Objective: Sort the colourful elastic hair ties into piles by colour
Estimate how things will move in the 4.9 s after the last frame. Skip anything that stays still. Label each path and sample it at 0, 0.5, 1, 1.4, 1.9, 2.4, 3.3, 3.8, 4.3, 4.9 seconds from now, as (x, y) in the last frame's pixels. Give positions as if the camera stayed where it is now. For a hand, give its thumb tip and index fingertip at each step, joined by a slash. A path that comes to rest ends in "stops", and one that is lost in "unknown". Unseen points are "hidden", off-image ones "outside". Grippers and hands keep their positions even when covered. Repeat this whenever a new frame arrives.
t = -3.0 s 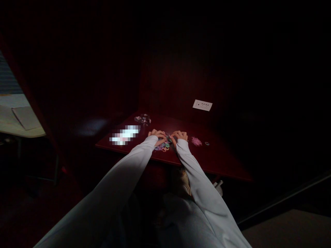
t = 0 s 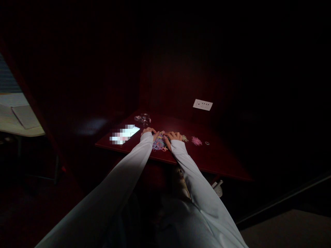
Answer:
left hand: (157, 132)/(156, 135) (155, 130)/(156, 135) (157, 132)/(157, 134) (159, 127)/(159, 131) (162, 130)/(162, 132) (162, 129)/(162, 132) (162, 129)/(161, 132) (158, 128)/(159, 132) (157, 128)/(159, 131) (153, 133)/(157, 130)
right hand: (164, 137)/(163, 135) (165, 137)/(163, 135) (164, 137)/(163, 135) (164, 136)/(162, 135) (160, 133)/(160, 134) (161, 133)/(161, 136) (164, 132)/(164, 136) (186, 134)/(186, 139) (193, 134)/(189, 137) (190, 133)/(185, 137)

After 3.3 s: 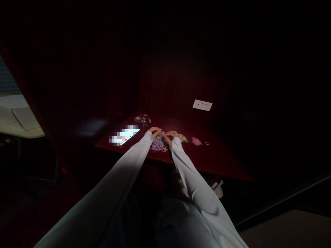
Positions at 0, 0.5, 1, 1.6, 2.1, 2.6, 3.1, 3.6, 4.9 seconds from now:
left hand: (162, 129)/(161, 133) (158, 129)/(159, 133) (157, 128)/(159, 131) (153, 134)/(157, 130) (154, 132)/(155, 132) (155, 132)/(155, 133) (155, 132)/(155, 131) (156, 134)/(156, 133) (157, 136)/(157, 137)
right hand: (164, 133)/(163, 136) (186, 134)/(186, 139) (193, 134)/(188, 138) (190, 133)/(185, 137) (186, 134)/(183, 138) (185, 134)/(182, 138) stops

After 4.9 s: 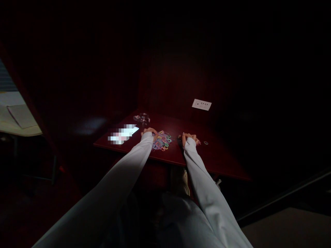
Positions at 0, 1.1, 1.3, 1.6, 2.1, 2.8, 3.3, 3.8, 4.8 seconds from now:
left hand: (157, 135)/(157, 136) (163, 132)/(162, 134) (165, 131)/(163, 135) (161, 127)/(161, 133) (161, 127)/(160, 134) (162, 132)/(162, 135) (166, 138)/(165, 140) (165, 140)/(164, 140) (155, 127)/(159, 129)
right hand: (183, 134)/(180, 138) (162, 133)/(164, 137) (162, 133)/(164, 136) (167, 131)/(166, 136) (161, 139)/(160, 140) (167, 133)/(167, 136) (166, 133)/(165, 136) (167, 132)/(166, 136) (189, 131)/(187, 133)

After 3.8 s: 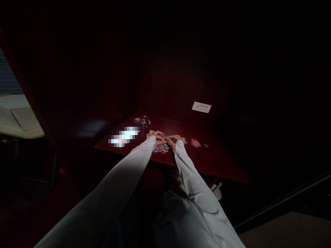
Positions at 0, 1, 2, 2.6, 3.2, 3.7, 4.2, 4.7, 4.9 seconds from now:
left hand: (165, 142)/(164, 142) (155, 129)/(159, 132) (159, 137)/(158, 137) (157, 136)/(158, 137) (158, 133)/(159, 136) (159, 134)/(160, 136) (163, 136)/(162, 137) stops
right hand: (167, 134)/(166, 138) (189, 133)/(187, 135) (167, 139)/(165, 136) (167, 139)/(165, 137) (167, 139)/(165, 138) (164, 139)/(162, 137) (164, 137)/(163, 139) stops

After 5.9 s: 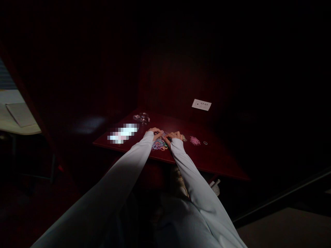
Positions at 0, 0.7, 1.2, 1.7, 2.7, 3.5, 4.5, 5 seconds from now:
pale hair tie: (163, 134) (167, 134) (177, 131) hidden hidden hidden hidden hidden
right hand: (163, 135)/(163, 139) (168, 133)/(167, 137) (179, 130)/(177, 135) (183, 132)/(184, 138) (165, 133)/(165, 135) (166, 134)/(166, 137) (163, 136)/(163, 139) (163, 136)/(163, 139)

